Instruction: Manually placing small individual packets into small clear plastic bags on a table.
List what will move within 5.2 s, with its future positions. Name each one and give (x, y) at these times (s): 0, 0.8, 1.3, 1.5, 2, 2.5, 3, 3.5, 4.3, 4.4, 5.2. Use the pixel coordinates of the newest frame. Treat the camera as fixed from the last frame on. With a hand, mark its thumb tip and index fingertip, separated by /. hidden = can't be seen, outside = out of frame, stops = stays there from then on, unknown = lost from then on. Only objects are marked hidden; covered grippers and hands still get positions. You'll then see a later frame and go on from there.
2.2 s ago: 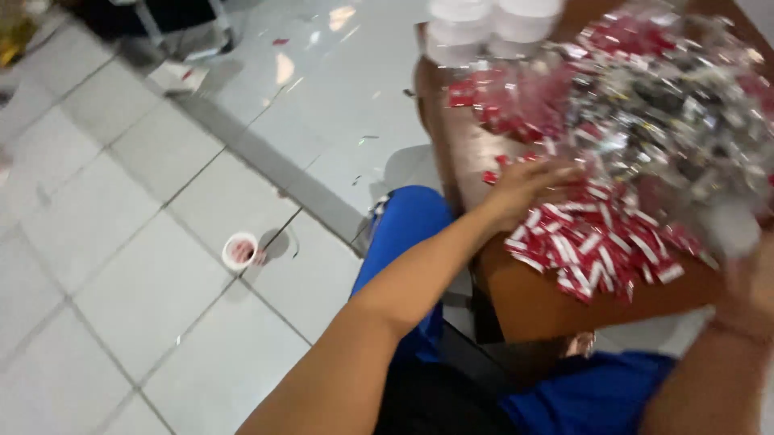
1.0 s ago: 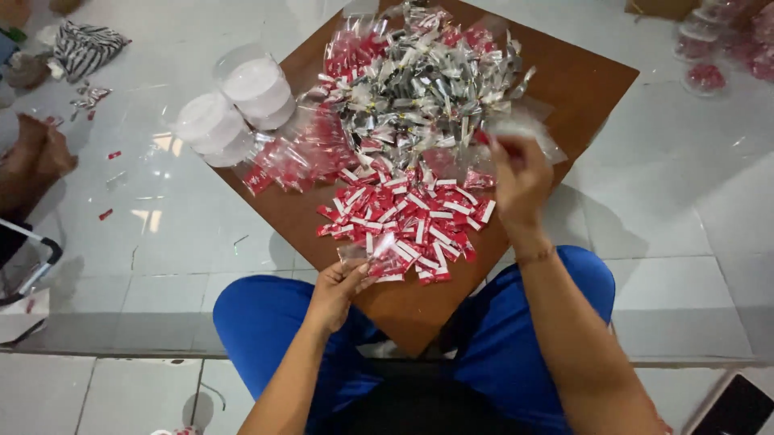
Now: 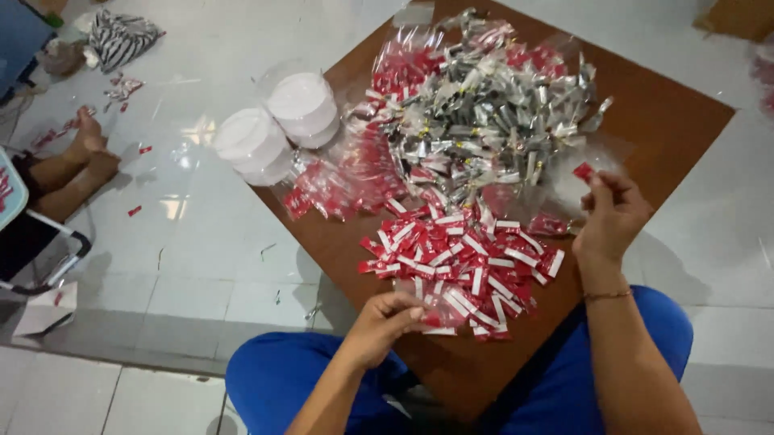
clear bag with red packet: (423, 311) (470, 229) (461, 267) (465, 272) (482, 288) (480, 297) (448, 300) (462, 306) (463, 314) (463, 313) (407, 282)
clear bag with red packet: (585, 170) (586, 177) (558, 243) (563, 243) (511, 271) (503, 285) (456, 286) (472, 294) (480, 307) (481, 308) (430, 278)
left hand: (421, 309)/(430, 306) (451, 240)/(458, 223) (442, 285)/(446, 264) (446, 289)/(450, 267) (467, 299)/(469, 277) (469, 310)/(466, 296) (443, 305)/(442, 294) (459, 314)/(457, 300) (473, 327)/(467, 305) (473, 324)/(468, 305) (416, 293)/(402, 306)
right hand: (594, 179)/(597, 176) (602, 185)/(622, 161) (546, 242)/(557, 233) (553, 242)/(562, 234) (534, 271)/(539, 259) (510, 295)/(531, 284) (465, 284)/(450, 278) (481, 304)/(474, 292) (470, 314)/(474, 307) (469, 316)/(474, 308) (497, 286)/(500, 269)

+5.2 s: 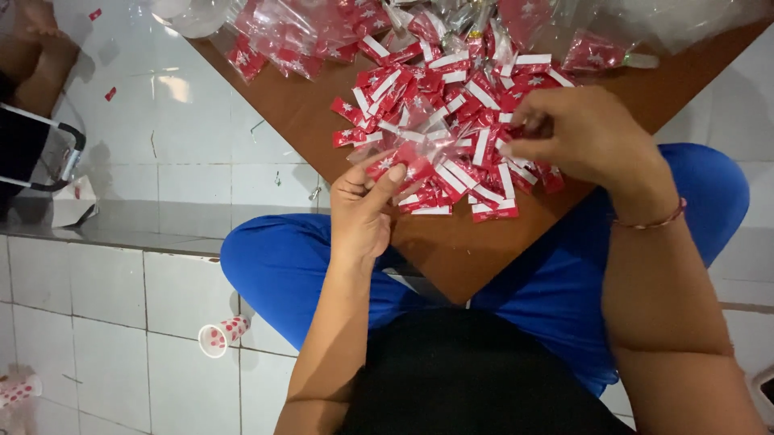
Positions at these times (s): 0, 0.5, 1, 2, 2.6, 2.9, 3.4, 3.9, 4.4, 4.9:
clear bag with red packet: (387, 157) (399, 136) (416, 111) (431, 121) (431, 123) (440, 134) (458, 152) stops
clear bag with red packet: (416, 150) (429, 127) (463, 105) (502, 93) (494, 100) (488, 109) (489, 132) (480, 139) (479, 147) (487, 146)
left hand: (399, 171)/(382, 188) (403, 155)/(395, 138) (429, 129)/(419, 97) (438, 138)/(427, 116) (436, 143)/(425, 121) (447, 153)/(436, 129) (471, 167)/(460, 132) (470, 163)/(465, 141) (485, 176)/(480, 150) (471, 166)/(469, 149)
right hand: (509, 154)/(515, 131) (508, 142)/(505, 119) (542, 72)/(519, 54) (529, 99)/(531, 77) (525, 101)/(521, 78) (525, 106)/(524, 85) (511, 126)/(522, 104) (497, 137)/(484, 108) (492, 151)/(488, 131) (488, 155)/(486, 133)

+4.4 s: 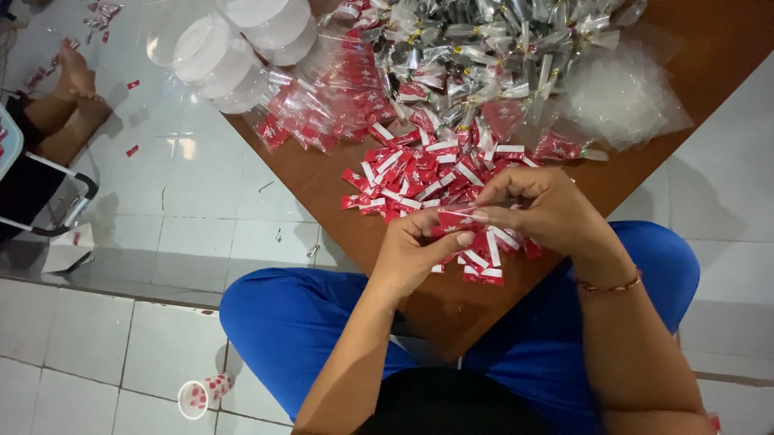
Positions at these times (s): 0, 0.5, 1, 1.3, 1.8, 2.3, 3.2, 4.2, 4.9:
clear bag with red packet: (452, 221) (453, 217) (453, 218) (454, 218) (452, 225) (431, 183) (441, 198) (289, 168) (293, 126)
clear bag with red packet: (468, 215) (474, 215) (475, 213) (479, 211) (469, 219) (460, 179) (453, 198) (296, 174) (301, 130)
left hand: (473, 239)/(469, 218) (461, 231)/(459, 216) (456, 224)/(455, 210) (455, 226)/(453, 209) (462, 236)/(461, 216) (437, 201)/(432, 194) (440, 209)/(434, 194) (273, 176)/(278, 171) (293, 125)/(285, 123)
right hand: (479, 218)/(475, 203) (475, 221)/(473, 204) (469, 216)/(461, 206) (473, 218)/(466, 215) (471, 222)/(466, 209) (462, 204)/(454, 179) (463, 203)/(455, 194) (473, 189)/(466, 177) (476, 186)/(469, 174)

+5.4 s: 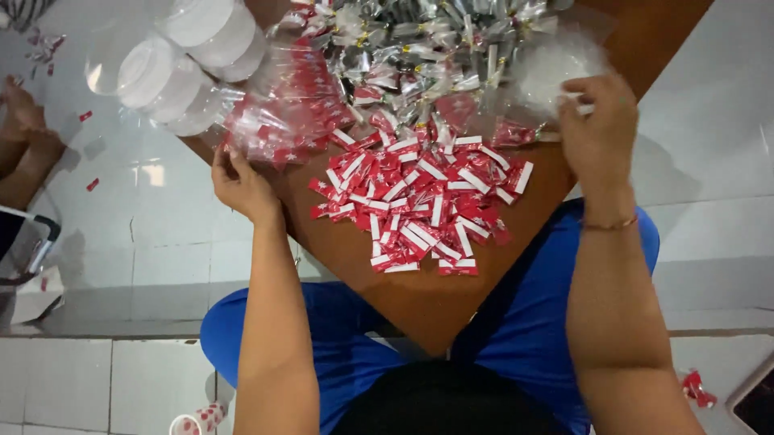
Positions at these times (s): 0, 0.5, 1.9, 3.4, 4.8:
small empty clear plastic bag: hidden (563, 85) (407, 195) (395, 209) (422, 197)
left hand: (231, 153)/(221, 146) (223, 163)/(214, 157) (387, 176)/(402, 183) (379, 189)/(401, 215) (402, 189)/(420, 216)
right hand: (555, 102)/(558, 90) (565, 96)/(564, 91) (411, 185)/(410, 184) (398, 215)/(399, 208) (419, 187)/(421, 199)

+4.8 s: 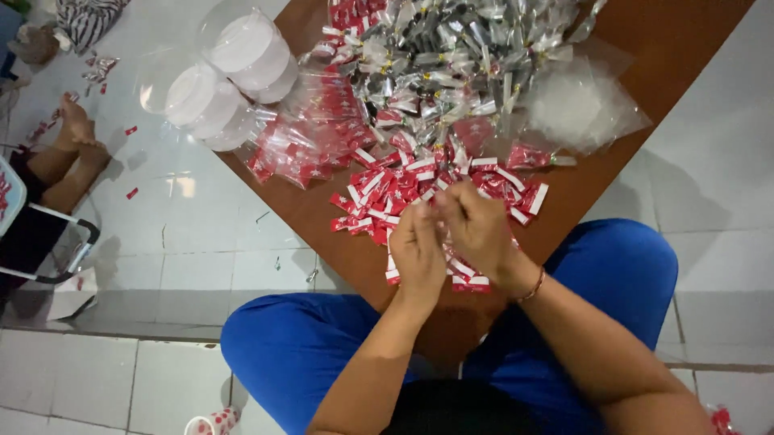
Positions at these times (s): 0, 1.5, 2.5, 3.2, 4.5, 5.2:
small empty clear plastic bag: (439, 213) (442, 218) (443, 234) (454, 232) (444, 234) (448, 238)
left hand: (420, 204)/(436, 231) (418, 213)/(435, 213) (431, 234)/(439, 227) (443, 235)/(448, 226) (438, 232)/(438, 217) (433, 234)/(439, 229)
right hand: (436, 203)/(438, 214) (456, 187)/(454, 201) (522, 150)/(569, 94) (474, 179)/(471, 163) (447, 225)/(440, 224) (484, 200)/(503, 100)

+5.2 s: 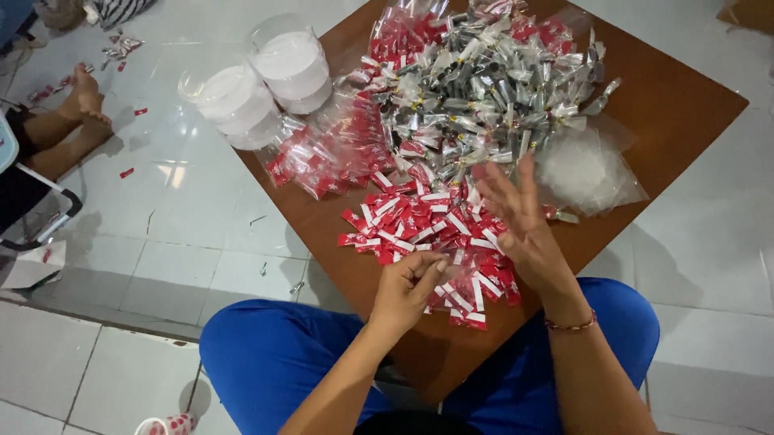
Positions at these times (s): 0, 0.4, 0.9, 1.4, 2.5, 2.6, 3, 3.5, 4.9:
small empty clear plastic bag: (455, 269) (457, 269) (459, 274) (462, 273) (466, 273) (466, 272) (474, 277) (478, 275) (359, 245)
left hand: (440, 263)/(447, 259) (443, 265)/(448, 259) (448, 266)/(456, 260) (451, 268)/(458, 262) (454, 273)/(456, 263) (454, 273)/(457, 262) (460, 276)/(465, 264) (470, 278)/(467, 265) (344, 250)/(341, 238)
right hand: (504, 238)/(528, 151) (546, 220)/(566, 143) (596, 204)/(623, 140) (609, 202)/(636, 141) (630, 200)/(666, 144) (638, 200)/(673, 144) (644, 196)/(679, 134) (599, 193)/(623, 138) (453, 326)/(491, 252)

